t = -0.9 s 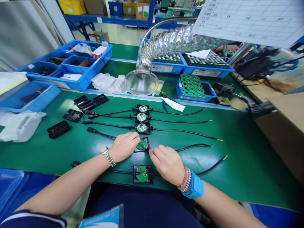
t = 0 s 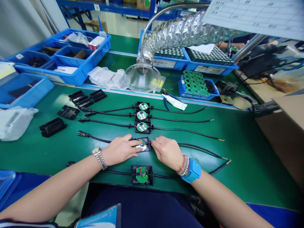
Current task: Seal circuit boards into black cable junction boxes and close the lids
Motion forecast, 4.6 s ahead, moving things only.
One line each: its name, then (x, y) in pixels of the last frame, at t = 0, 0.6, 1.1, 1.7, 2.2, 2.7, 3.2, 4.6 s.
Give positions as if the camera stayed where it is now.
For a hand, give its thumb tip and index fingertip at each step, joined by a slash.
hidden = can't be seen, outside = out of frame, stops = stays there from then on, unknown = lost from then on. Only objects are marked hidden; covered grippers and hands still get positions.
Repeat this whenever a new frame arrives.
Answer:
black junction box with cables and circuit board: (142, 145) (141, 145) (141, 145) (140, 145) (140, 145) (141, 145) (141, 145) (146, 170)
left hand: (138, 155)/(143, 150) (137, 155)/(144, 150) (137, 155)/(142, 150) (134, 153)/(140, 148) (130, 141)/(126, 149) (130, 146)/(129, 147) (128, 148)/(128, 149) (139, 177)/(141, 163)
right hand: (154, 144)/(155, 148) (153, 145)/(150, 144) (144, 154)/(141, 144) (142, 153)/(139, 146) (142, 153)/(139, 147) (142, 153)/(136, 145) (141, 154)/(135, 146) (159, 168)/(156, 169)

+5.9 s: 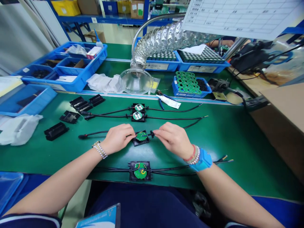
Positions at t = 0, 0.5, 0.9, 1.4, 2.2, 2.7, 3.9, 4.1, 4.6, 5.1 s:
left hand: (135, 135)/(133, 138) (139, 146)/(140, 142) (138, 147)/(142, 142) (138, 147)/(141, 142) (138, 148)/(142, 143) (137, 150)/(140, 146) (131, 142)/(131, 144) (130, 142)/(129, 145) (130, 148)/(132, 138) (138, 149)/(141, 141)
right hand: (157, 135)/(153, 134) (151, 146)/(150, 144) (153, 144)/(151, 144) (151, 134)/(151, 137) (152, 138)/(152, 140) (146, 148)/(141, 142) (142, 148)/(138, 143) (140, 149)/(135, 141) (147, 148)/(141, 138) (148, 141)/(148, 144)

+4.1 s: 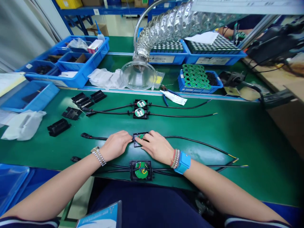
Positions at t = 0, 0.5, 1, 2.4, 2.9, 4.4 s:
black junction box with cables and circuit board: (141, 139) (141, 139) (142, 139) (141, 156) stops
black junction box with cables and circuit board: (140, 113) (140, 113) (140, 113) (142, 124) (142, 126) (142, 127)
left hand: (131, 140)/(130, 142) (131, 146)/(133, 136) (140, 147)/(142, 139) (133, 123)/(136, 123) (140, 122)/(139, 124) (139, 137)/(142, 134)
right hand: (142, 147)/(136, 139) (148, 147)/(142, 136) (150, 139)/(150, 142) (159, 121)/(157, 122) (151, 132)/(150, 133) (151, 126)/(149, 128)

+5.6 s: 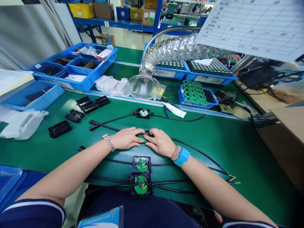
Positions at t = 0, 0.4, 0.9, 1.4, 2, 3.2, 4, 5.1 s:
black junction box with cables and circuit board: (144, 136) (143, 136) (143, 136) (143, 137) (143, 137) (143, 138) (142, 165) (142, 165)
black junction box with cables and circuit board: (143, 113) (143, 113) (143, 113) (143, 113) (143, 113) (143, 113) (143, 114) (145, 136)
left hand: (139, 145)/(143, 143) (140, 145)/(142, 143) (132, 132)/(132, 132) (135, 135)/(133, 139) (135, 136)/(131, 141) (134, 137)/(134, 138) (135, 117)/(136, 111) (143, 131)/(141, 133)
right hand: (146, 144)/(144, 136) (145, 143)/(142, 137) (143, 143)/(141, 138) (143, 143)/(140, 136) (143, 143)/(139, 135) (152, 138)/(150, 140) (158, 118)/(154, 114) (155, 145)/(153, 144)

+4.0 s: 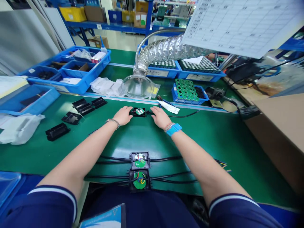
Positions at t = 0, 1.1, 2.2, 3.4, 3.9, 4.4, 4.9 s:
black junction box with cables and circuit board: (139, 112) (141, 133) (143, 134) (141, 134) stops
left hand: (131, 116)/(132, 110) (139, 129)/(138, 131) (138, 143)/(142, 139) (138, 142)/(140, 141) (134, 138)/(138, 133) (132, 133)/(132, 135) (131, 136)/(132, 139)
right hand: (153, 116)/(150, 112) (151, 140)/(149, 140) (150, 131)/(150, 134) (141, 141)/(140, 136) (142, 141)/(140, 136) (142, 141)/(140, 137) (140, 141)/(136, 136)

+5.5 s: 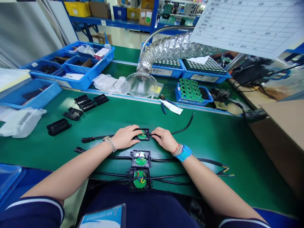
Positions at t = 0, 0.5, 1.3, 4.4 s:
left hand: (139, 141)/(142, 132) (139, 141)/(142, 133) (138, 141)/(143, 138) (113, 164)/(119, 151)
right hand: (152, 135)/(150, 135) (152, 134)/(149, 136) (152, 135)/(149, 135) (169, 164)/(165, 156)

